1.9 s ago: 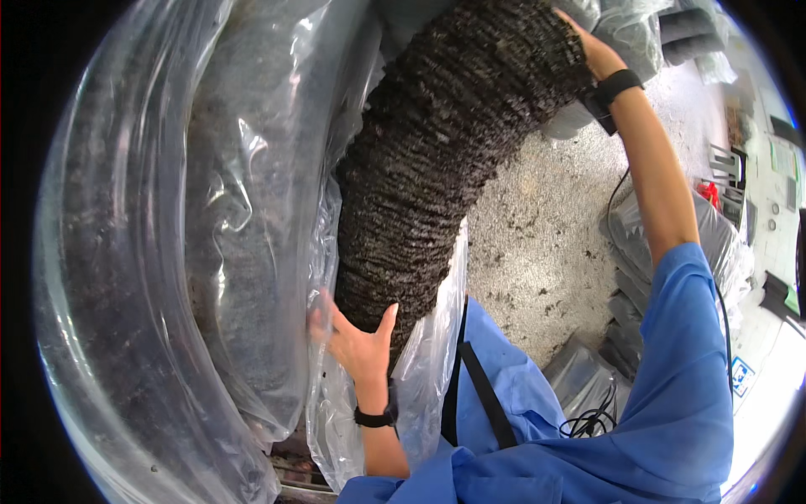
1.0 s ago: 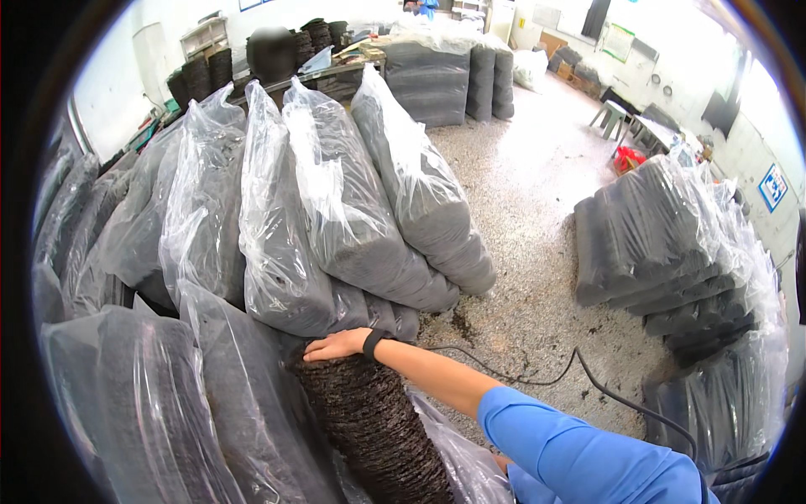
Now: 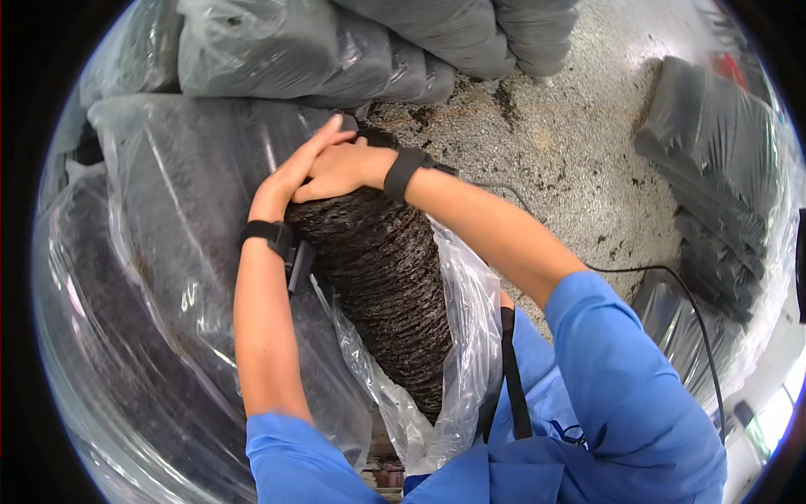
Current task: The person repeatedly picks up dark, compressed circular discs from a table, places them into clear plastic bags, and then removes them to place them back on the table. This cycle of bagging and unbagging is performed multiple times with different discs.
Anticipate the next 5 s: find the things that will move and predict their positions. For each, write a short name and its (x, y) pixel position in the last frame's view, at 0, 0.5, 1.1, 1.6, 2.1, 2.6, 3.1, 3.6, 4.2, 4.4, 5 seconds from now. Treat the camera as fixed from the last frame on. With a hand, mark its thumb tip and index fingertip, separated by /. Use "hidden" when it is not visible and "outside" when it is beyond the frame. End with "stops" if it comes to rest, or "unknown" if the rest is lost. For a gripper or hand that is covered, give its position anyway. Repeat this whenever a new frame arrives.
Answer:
long stack of dark seaweed discs: (378, 271) (376, 256) (370, 241) (361, 257) (348, 249) (287, 215) (339, 236) hidden hidden hidden (317, 262)
large clear plastic bag: (453, 353) (462, 324) (466, 304) (464, 336) (453, 324) (415, 326) (381, 301) (406, 368) (423, 393) (418, 382) (392, 419)
left hand: (337, 126)/(353, 138) (322, 164)/(327, 155) (349, 162)/(348, 146) (367, 170)/(358, 144) (357, 156)/(342, 128) (363, 201)/(344, 166) (393, 211)/(370, 182) (377, 237)/(357, 204) (403, 272)/(374, 239) (398, 267)/(369, 236) (408, 332)/(375, 303)
right hand: (298, 199)/(302, 182) (403, 214)/(406, 223) (371, 140)/(380, 155) (358, 137)/(357, 149) (360, 138)/(355, 148) (326, 159)/(343, 174) (223, 328)/(238, 304) (302, 259)/(290, 251) outside/(364, 494) outside/(395, 439) (313, 428)/(336, 387)

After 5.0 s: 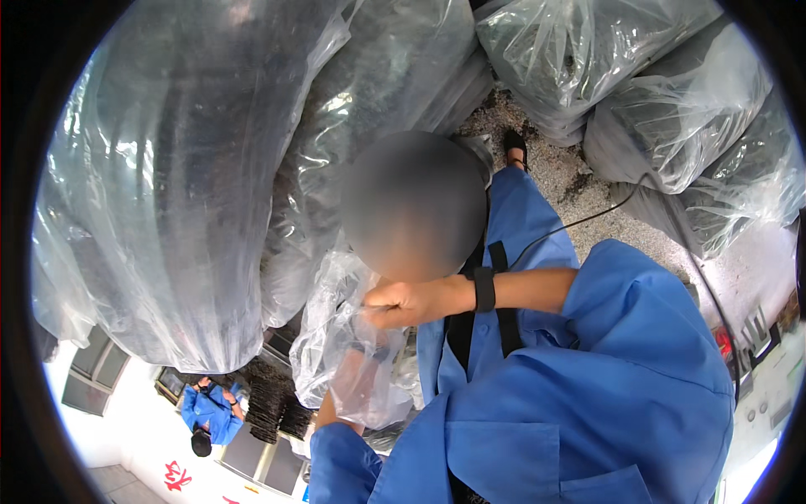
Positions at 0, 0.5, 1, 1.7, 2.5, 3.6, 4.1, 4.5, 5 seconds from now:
long stack of dark seaweed discs: (416, 202) (433, 198) (426, 204) (373, 293) (401, 331) (368, 308) (368, 308) (368, 308) hidden
large clear plastic bag: (359, 315) (395, 262) (359, 293) (441, 273) (363, 393) (377, 373) (384, 313) (342, 380) (309, 462)
left hand: (417, 281)/(415, 248) (459, 223)/(458, 194) (454, 224)/(452, 196) (332, 352)/(290, 358) (387, 421)/(378, 406) (316, 374)/(321, 367) (305, 354)/(305, 344) (411, 381)/(397, 360) (362, 448)/(356, 438)
right hand: (371, 321)/(399, 308) (387, 373)/(408, 358) (382, 349)/(407, 337) (629, 74)/(628, 62) (404, 356)/(386, 349) (556, 112)/(560, 129) outside (353, 327)/(325, 320) (284, 456)/(279, 453)

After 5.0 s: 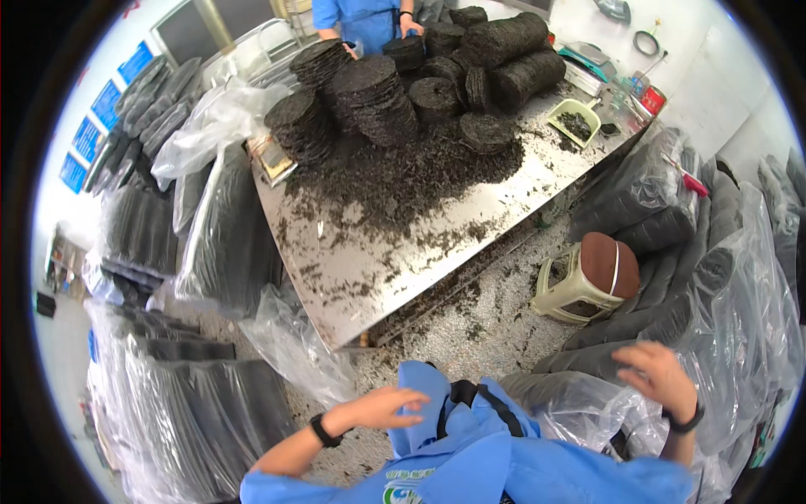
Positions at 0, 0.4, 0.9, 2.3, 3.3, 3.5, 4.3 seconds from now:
stack of dark seaweed discs: (377, 101) (377, 101) (367, 97) (307, 190) (318, 218) (318, 210) (320, 206)
left hand: (422, 422)/(429, 401) (283, 213)/(286, 202) (339, 100)/(319, 101) (286, 133)/(263, 145) (303, 211)/(283, 205) (305, 204)/(286, 197) (308, 204)/(286, 199)
right hand: (625, 373)/(624, 355) (429, 135)/(423, 123) (391, 58)/(392, 59) (343, 141)/(348, 168) (328, 55)/(338, 58) (335, 55)/(342, 59) (340, 57)/(356, 61)

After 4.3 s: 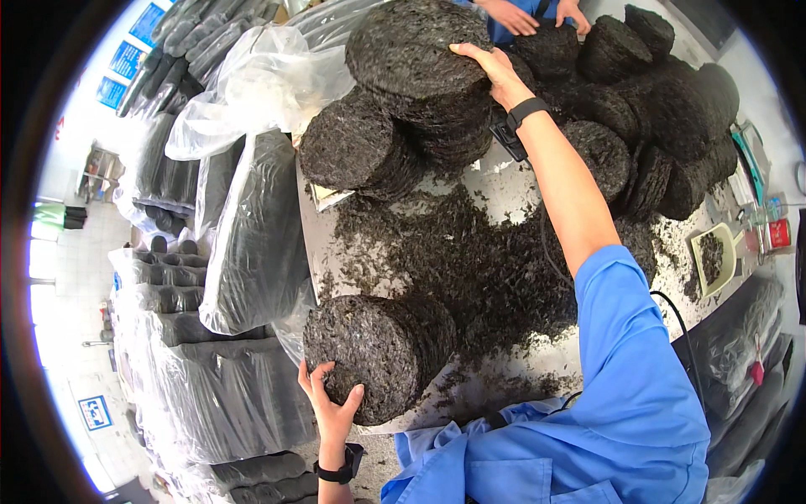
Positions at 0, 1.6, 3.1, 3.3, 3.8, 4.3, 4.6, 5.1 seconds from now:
stack of dark seaweed discs: (378, 353) (369, 367) (421, 369) (426, 381) (427, 379) (402, 473) outside outside
short stack of dark seaweed discs: (418, 60) (318, 413) (546, 357) (548, 371) (533, 369) (474, 477) outside outside
left hand: (362, 387)/(330, 366) (342, 378)/(336, 353) (336, 350)/(349, 346) (346, 366)/(360, 358) (344, 371)/(361, 364) (364, 429)/(374, 404) outside outside
right hand: (455, 51)/(482, 52) (350, 420)/(344, 394) (599, 341)/(587, 333) (592, 353)/(578, 343) (597, 363)/(585, 348) (513, 491)/(506, 468) outside outside

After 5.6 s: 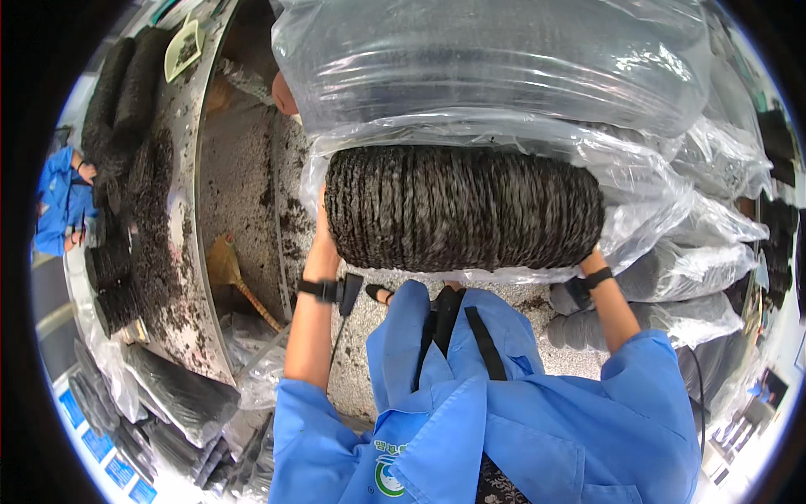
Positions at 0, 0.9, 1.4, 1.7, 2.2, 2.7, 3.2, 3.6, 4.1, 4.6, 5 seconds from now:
large clear plastic bag: (510, 189) (488, 218) (488, 209) (442, 243) (458, 231) (479, 255) (484, 249) (499, 257) (476, 266) stops
stack of dark seaweed discs: (403, 208) (389, 225) (380, 234) (398, 241) (421, 225) (423, 224) (440, 220) (455, 218) (466, 213) (458, 219) (441, 227)
short stack of dark seaweed discs: (544, 212) (483, 237) (440, 260) (493, 240) (556, 223) (582, 228) (587, 220) (596, 218) (584, 216) (597, 232) (588, 242)
left hand: (327, 187)/(354, 181) (339, 265)/(342, 276) (345, 252)/(350, 256) (294, 258)/(295, 277) (266, 217)/(266, 191) (267, 206)/(267, 205) (566, 241)/(579, 214) (556, 244)/(544, 234) (560, 249)/(550, 237) (556, 259)/(568, 222) (555, 254)/(564, 227)
right hand: (591, 214)/(572, 211) (357, 262)/(343, 232) (359, 234)/(362, 202) (357, 242)/(361, 216) (400, 270)/(381, 236) (517, 202)/(539, 194) (542, 209)/(547, 193) (618, 238)/(632, 226) (607, 199)/(607, 186) (572, 229)/(564, 225) (568, 212)/(555, 206)

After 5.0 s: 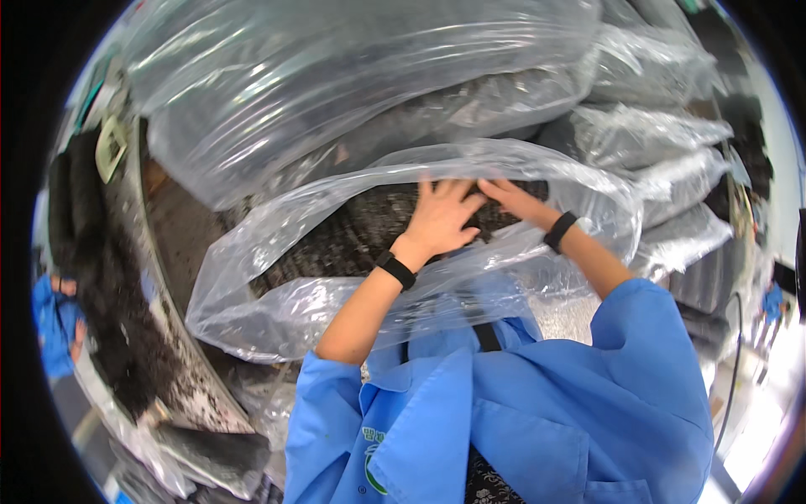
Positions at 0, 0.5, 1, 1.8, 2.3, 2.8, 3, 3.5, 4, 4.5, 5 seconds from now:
large clear plastic bag: (409, 265) (391, 262) (376, 254) (207, 392) hidden hidden hidden hidden hidden hidden hidden
stack of dark seaweed discs: (353, 237) (332, 245) (321, 243) hidden hidden hidden hidden hidden hidden hidden hidden
short stack of dark seaweed discs: (504, 208) (455, 197) (425, 210) (196, 410) hidden hidden hidden hidden hidden hidden hidden
stack of dark seaweed discs: hidden hidden hidden (109, 359) (109, 359) (104, 356) (117, 349) (97, 345) (114, 416) (137, 430) (158, 448)
stack of dark seaweed discs: hidden hidden hidden (129, 398) (129, 398) (129, 398) (129, 398) (129, 398) (124, 386) (143, 379) (141, 366)
left hand: (478, 228)/(480, 198) (240, 178)/(238, 166) (226, 276)/(202, 252) (218, 457)/(211, 437) (148, 483)/(142, 469) (106, 360)/(96, 363) (109, 359)/(96, 360) (91, 360)/(79, 361) (103, 416)/(95, 421) (118, 454)/(123, 450) (174, 487)/(177, 484)
right hand: (482, 181)/(477, 177) (445, 203)/(474, 166) (444, 206)/(459, 166) (176, 353)/(153, 340) (89, 389)/(84, 392) (111, 325)/(119, 313) (112, 325)/(125, 317) (93, 322)/(99, 323) (102, 388)/(111, 384) (128, 359)/(138, 352) (110, 351)/(120, 354)

